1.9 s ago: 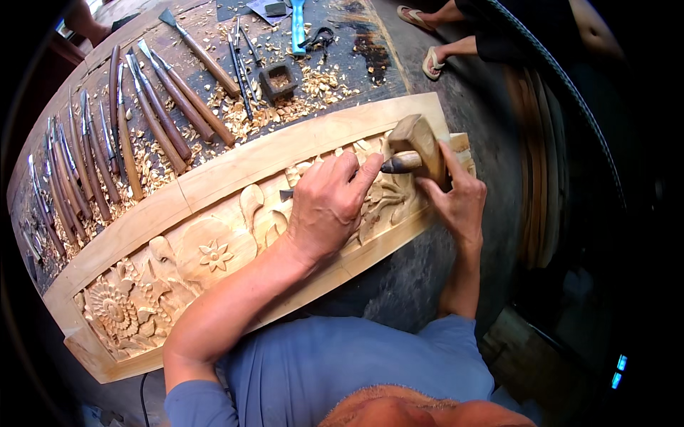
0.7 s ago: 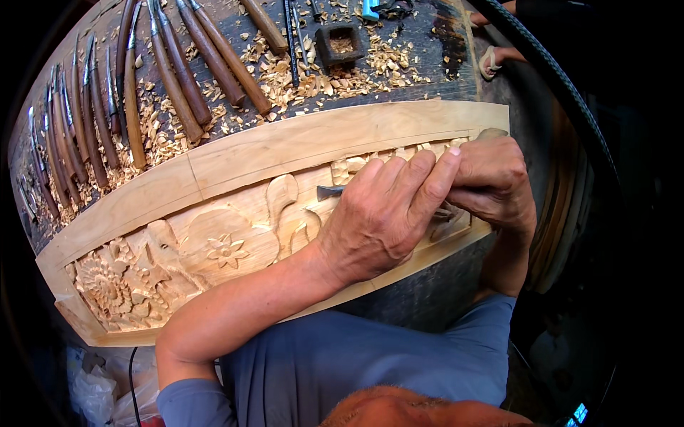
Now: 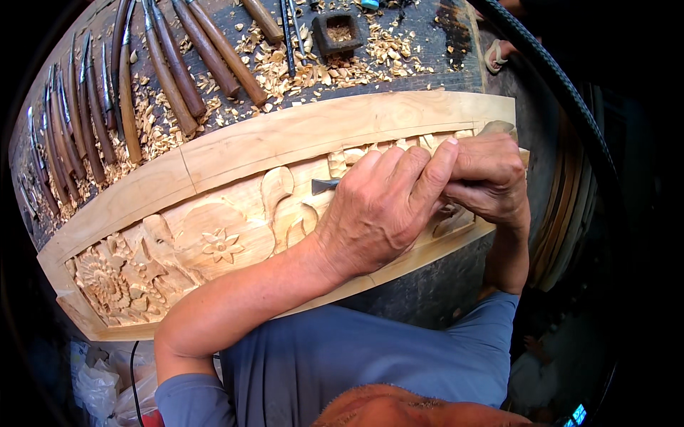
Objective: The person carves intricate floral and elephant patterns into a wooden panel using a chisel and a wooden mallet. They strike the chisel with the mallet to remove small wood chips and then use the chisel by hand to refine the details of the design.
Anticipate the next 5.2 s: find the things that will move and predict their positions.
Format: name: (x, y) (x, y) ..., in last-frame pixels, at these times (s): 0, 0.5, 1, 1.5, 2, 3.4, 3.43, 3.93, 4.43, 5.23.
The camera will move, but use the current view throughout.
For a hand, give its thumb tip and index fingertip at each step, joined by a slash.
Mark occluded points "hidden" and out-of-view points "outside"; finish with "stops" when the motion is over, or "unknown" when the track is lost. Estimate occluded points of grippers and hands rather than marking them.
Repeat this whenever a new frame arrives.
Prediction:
steel chisel with short wooden handle: (385, 185) (383, 186) (384, 188) (386, 188) (381, 187) (375, 192) (377, 190) (374, 180) (428, 187) (421, 293)
left hand: (426, 204)/(452, 140) (431, 207)/(451, 143) (429, 210)/(451, 145) (436, 214)/(453, 149) (426, 212)/(450, 146) (430, 216)/(450, 154) (433, 217)/(455, 157) (425, 210)/(445, 137) (448, 239)/(469, 213) (222, 303)/(233, 202)
right hand: (435, 187)/(432, 171) (431, 192)/(432, 178) (430, 193)/(431, 181) (428, 198)/(432, 183) (426, 192)/(428, 181) (423, 196)/(423, 186) (424, 196)/(424, 186) (419, 181)/(419, 173) (468, 222)/(467, 206) (369, 254)/(416, 221)

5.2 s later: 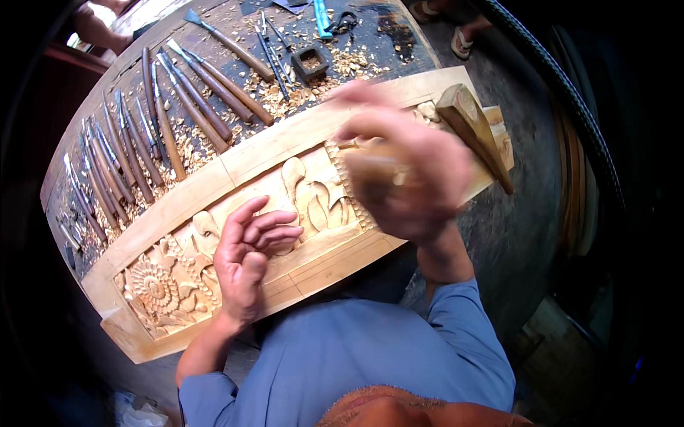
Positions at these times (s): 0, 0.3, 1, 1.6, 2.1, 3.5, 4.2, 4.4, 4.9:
steel chisel with short wooden handle: (379, 173) (259, 215) (268, 219) (274, 213) (275, 212) (276, 205) (306, 260) (330, 275) (437, 261)
left hand: (258, 249)/(261, 195) (151, 246)/(216, 200) (159, 257)/(228, 217) (183, 241)/(239, 214) (177, 238)/(244, 214) (168, 230)/(232, 200) (193, 276)/(287, 249) (235, 268)/(292, 243) (389, 304)/(408, 285)
right hand: (338, 157)/(349, 123) (205, 256)/(196, 228) (219, 276)/(226, 244) (227, 268)/(233, 237) (228, 270)/(234, 239) (225, 255)/(236, 220) (268, 274)/(267, 264) (292, 289)/(286, 278) (456, 282)/(482, 249)

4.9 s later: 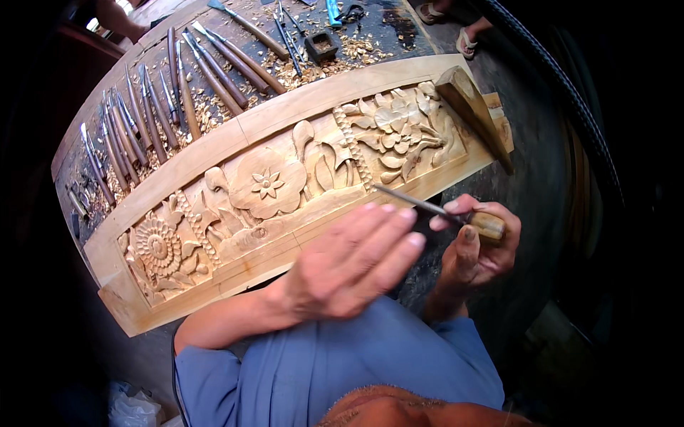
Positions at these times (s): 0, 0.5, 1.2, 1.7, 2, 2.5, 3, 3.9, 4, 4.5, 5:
steel chisel with short wooden handle: (438, 211) (394, 168) (372, 148) (369, 146) (367, 145) (368, 148) (368, 152) (368, 152) (368, 152) (366, 155) (371, 152)
left hand: (392, 254)/(411, 228) (434, 200)/(422, 128) (436, 187)/(406, 108) (436, 179)/(403, 106) (436, 172)/(399, 104) (441, 173)/(394, 111) (438, 180)/(396, 108) (435, 183)/(401, 105) (437, 181)/(399, 104) (440, 182)/(399, 107) (435, 182)/(412, 104)
right hand: (458, 230)/(482, 202) (434, 176)/(433, 163) (401, 151)/(394, 144) (398, 148)/(391, 139) (394, 144)/(388, 135) (395, 148)/(388, 140) (394, 153)/(389, 146) (396, 153)/(391, 145) (395, 153)/(389, 143) (392, 158)/(388, 149) (401, 150)/(400, 141)

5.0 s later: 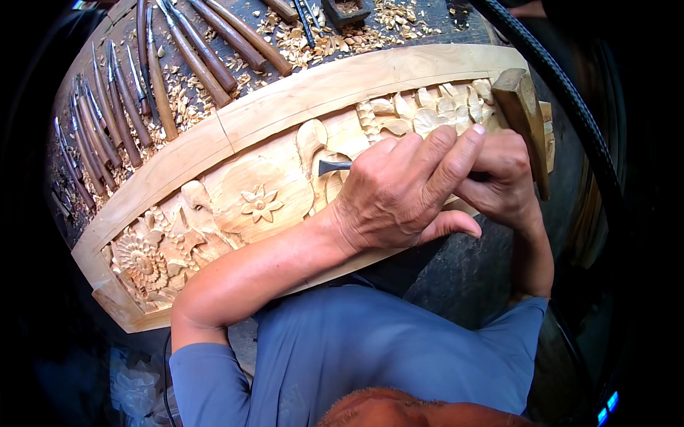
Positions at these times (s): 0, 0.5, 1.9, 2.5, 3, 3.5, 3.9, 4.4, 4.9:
steel chisel with short wooden handle: (404, 171) (394, 155) (386, 150) (397, 169) (395, 159) (386, 153) (386, 151) (421, 176) (437, 12)
left hand: (478, 232)/(476, 123) (474, 202)/(449, 88) (470, 183)/(430, 77) (470, 207)/(465, 109) (465, 196)/(456, 92) (466, 190)/(432, 74) (469, 189)/(425, 75) (482, 217)/(508, 191) (457, 224)/(474, 211)
right hand: (442, 170)/(444, 159) (437, 151)/(429, 138) (419, 146)/(413, 132) (442, 162)/(443, 156) (434, 156)/(432, 142) (420, 150)/(420, 135) (419, 144)/(407, 128) (471, 182)/(473, 167) (458, 17)/(448, 12)

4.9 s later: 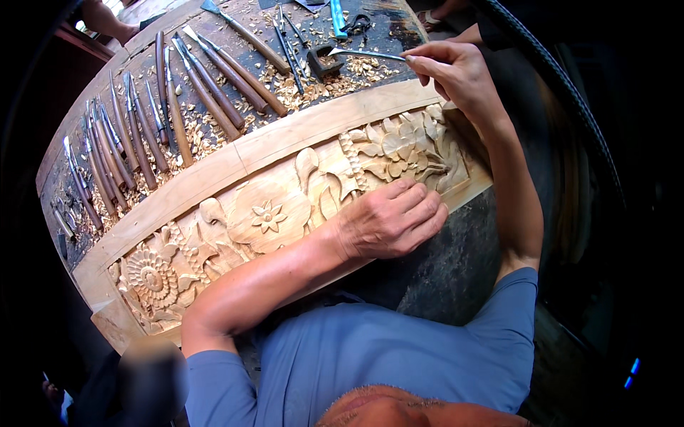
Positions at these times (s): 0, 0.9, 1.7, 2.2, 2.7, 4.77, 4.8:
steel chisel with short wooden handle: (393, 58) (392, 190) (374, 179) (370, 182) (382, 181) (382, 190) (381, 190)
left hand: (427, 220)/(439, 206) (404, 264)/(401, 204) (391, 257)/(381, 191) (387, 260)/(386, 192) (383, 246)/(392, 207) (380, 248)/(399, 215) (378, 246)/(397, 213)
right hand: (409, 59)/(402, 57) (411, 196)/(404, 183) (397, 184)/(388, 169) (391, 186)/(384, 173) (406, 188)/(399, 175) (402, 196)/(396, 182) (400, 196)/(394, 182)

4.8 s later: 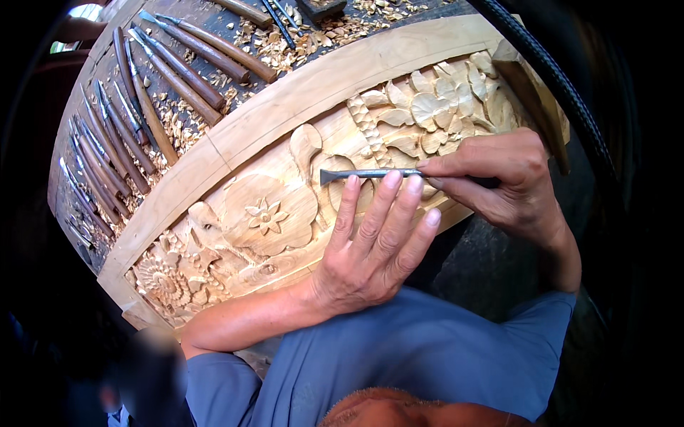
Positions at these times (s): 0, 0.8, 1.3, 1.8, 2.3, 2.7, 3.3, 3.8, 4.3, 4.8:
steel chisel with short wooden handle: (411, 172) (388, 144) (405, 157) (394, 151) (412, 162) (407, 155) (400, 156) (434, 103) (455, 59) (414, 7)
left hand: (407, 242)/(432, 206) (415, 236)/(431, 201) (418, 250)/(438, 219) (412, 237)/(428, 203) (415, 249)/(434, 219) (407, 233)/(426, 192) (404, 231)/(423, 190) (415, 249)/(438, 217) (409, 294)/(423, 274) (367, 296)/(372, 286)
right hand: (437, 181)/(429, 164) (413, 143)/(400, 128) (436, 156)/(426, 141) (414, 153)/(408, 136) (443, 160)/(429, 141) (437, 161)/(424, 143) (426, 159)/(418, 144) (475, 122)/(462, 102) (489, 105)/(469, 69) (434, 14)/(408, 5)

